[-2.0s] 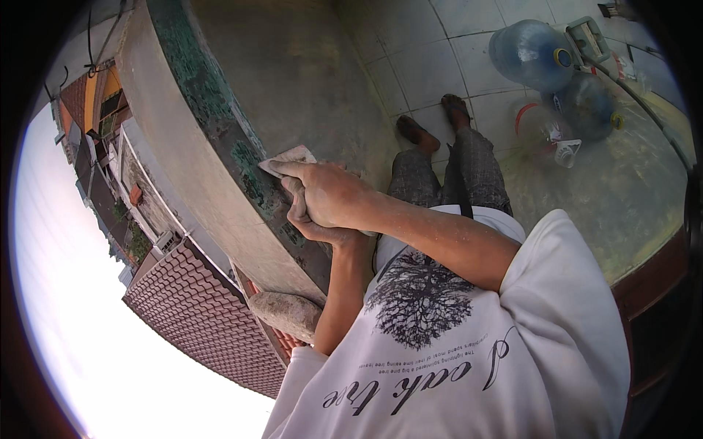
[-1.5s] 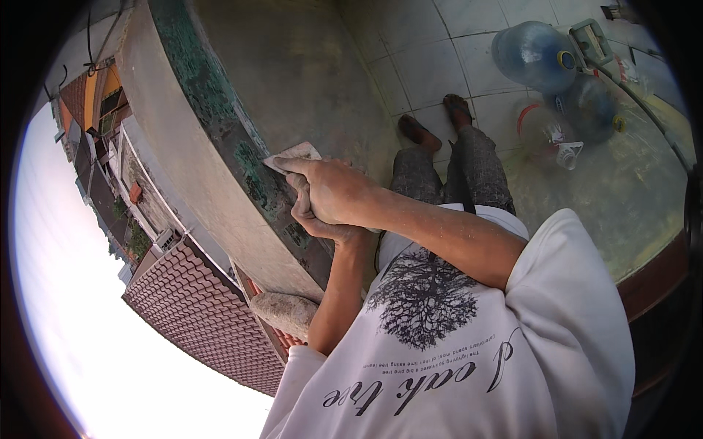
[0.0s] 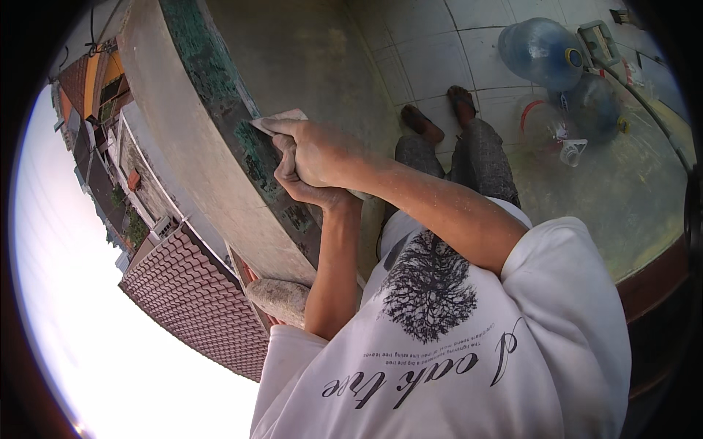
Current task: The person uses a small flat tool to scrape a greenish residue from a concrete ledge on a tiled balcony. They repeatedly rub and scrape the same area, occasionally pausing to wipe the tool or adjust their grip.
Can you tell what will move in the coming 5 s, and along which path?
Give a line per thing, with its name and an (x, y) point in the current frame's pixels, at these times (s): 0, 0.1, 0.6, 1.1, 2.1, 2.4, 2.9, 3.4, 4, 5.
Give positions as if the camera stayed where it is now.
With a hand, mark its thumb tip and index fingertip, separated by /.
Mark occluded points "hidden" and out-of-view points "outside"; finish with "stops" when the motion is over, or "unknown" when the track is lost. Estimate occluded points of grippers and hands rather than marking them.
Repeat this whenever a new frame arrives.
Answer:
flat metal paint scraper: (286, 122) (291, 133) (289, 130) (285, 115) (212, 116) (183, 119) (348, 166) (316, 213) (308, 138) (290, 148)
left hand: (284, 159)/(303, 132) (285, 159)/(302, 132) (282, 140)/(287, 110) (282, 155)/(296, 122) (119, 231)/(129, 162) (192, 213)/(196, 149) (352, 183)/(364, 152) (327, 237)/(319, 202) (294, 133)/(303, 141) (277, 146)/(289, 156)
right hand: (294, 191)/(294, 178) (292, 179)/(290, 166) (289, 174)/(290, 164) (303, 146)/(293, 127) unknown

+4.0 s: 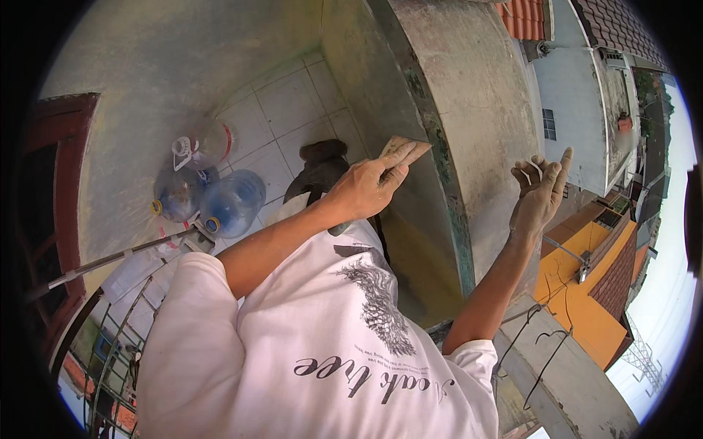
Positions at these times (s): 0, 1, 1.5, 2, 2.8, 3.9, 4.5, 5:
flat metal paint scraper: (401, 154) (422, 141) (407, 109) (420, 158) (422, 150) (428, 168) (424, 145) (428, 152)
left hand: (408, 169)/(409, 144) (429, 152)/(426, 129) (424, 129)/(419, 112) (433, 172)/(425, 150) (441, 174)/(434, 148) (443, 167)/(433, 141) (443, 177)/(435, 155) (444, 173)/(437, 147)
right hand: (557, 161)/(562, 147) (538, 86)/(543, 70) (540, 81)/(539, 66) (537, 77)/(538, 61) stops

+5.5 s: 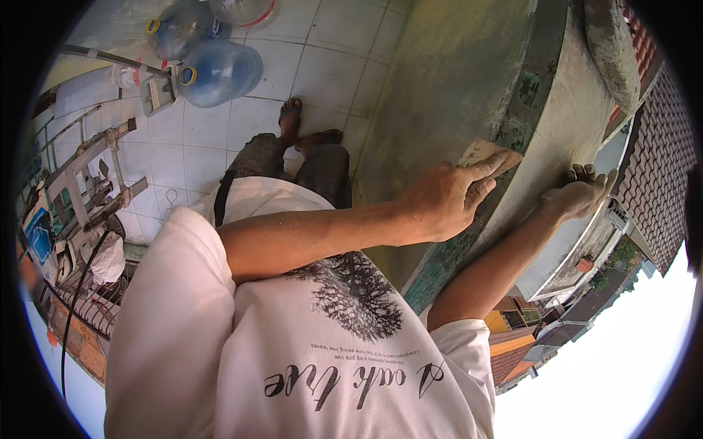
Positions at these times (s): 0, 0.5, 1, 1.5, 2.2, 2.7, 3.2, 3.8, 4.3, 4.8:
flat metal paint scraper: (483, 160) (470, 169) (473, 154) (473, 153) (463, 169) (477, 154) (465, 161) (474, 151) (411, 207) (298, 72)
left hand: (495, 172)/(493, 148) (480, 179)/(483, 156) (475, 189)/(479, 169) (475, 187)/(484, 158) (461, 201)/(471, 177) (480, 184)/(481, 155) (466, 188)/(471, 163) (483, 180)/(483, 153) (400, 218)/(405, 201) (283, 91)/(306, 63)
right hand: (601, 179)/(607, 167) (602, 181)/(607, 164) (602, 181)/(609, 167) (602, 184)/(608, 168) (601, 183)/(606, 167) (597, 178)/(605, 166) (599, 180)/(606, 164) (597, 178)/(603, 163) (594, 182)/(601, 167) (407, 225)/(420, 211)

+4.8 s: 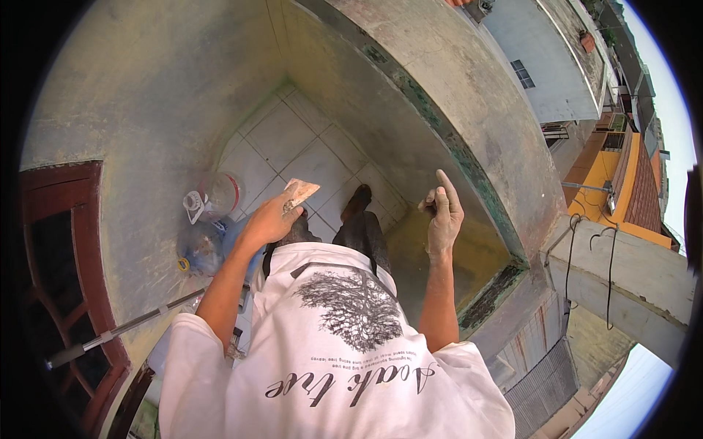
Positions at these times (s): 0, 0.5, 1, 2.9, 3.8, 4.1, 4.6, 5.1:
flat metal paint scraper: (295, 194) (245, 223) (373, 251) (468, 300) (477, 291) (475, 291) (472, 285) (437, 314)
left hand: (301, 211)/(292, 186) (247, 232)/(244, 220) (372, 260)/(376, 241) (474, 305)/(465, 298) (469, 309)/(460, 302) (467, 312)/(462, 302) (467, 303)/(469, 288) (436, 323)/(434, 302)
right hand: (440, 189)/(439, 173) (386, 290)/(396, 280) (392, 329)/(404, 313) (531, 317)/(535, 313) (530, 316)/(536, 311) (533, 313)/(539, 307) stops

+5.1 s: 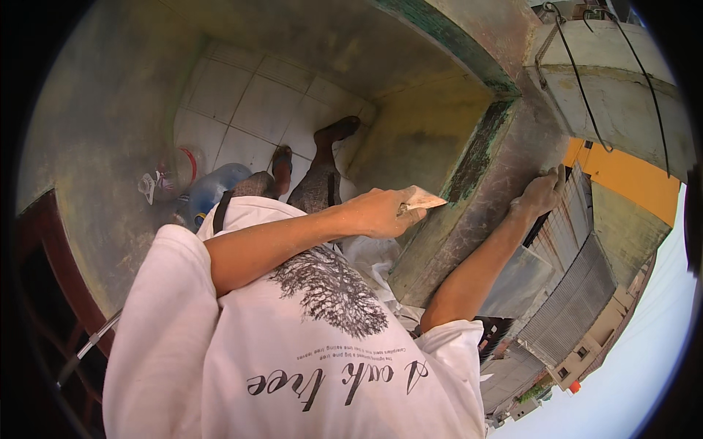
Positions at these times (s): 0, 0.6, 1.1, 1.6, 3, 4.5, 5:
flat metal paint scraper: (417, 200) (463, 193) (470, 196) (441, 178) (446, 200) (437, 207) (436, 195)
left hand: (417, 211)/(410, 185) (445, 221)/(450, 197) (473, 201)/(468, 182) (431, 194)/(435, 169) (411, 213)/(438, 188) (442, 215)/(442, 195) (442, 202)/(434, 185)

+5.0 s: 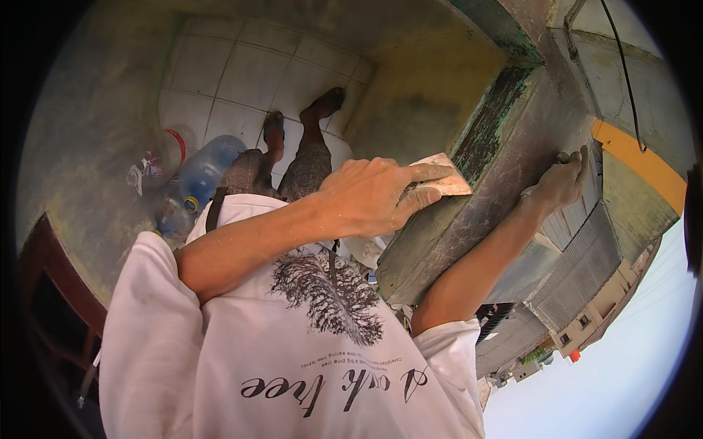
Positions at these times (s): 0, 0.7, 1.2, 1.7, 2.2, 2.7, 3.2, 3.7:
flat metal paint scraper: (435, 178) (442, 141) (426, 168) (452, 127) (453, 142) (485, 72) (467, 157) (456, 111)
left hand: (441, 190)/(434, 163) (435, 179)/(429, 164) (444, 166)/(434, 147) (449, 150)/(441, 135) (482, 131)/(468, 117) (499, 92)/(470, 95) (492, 156)/(474, 137) (461, 128)/(446, 119)

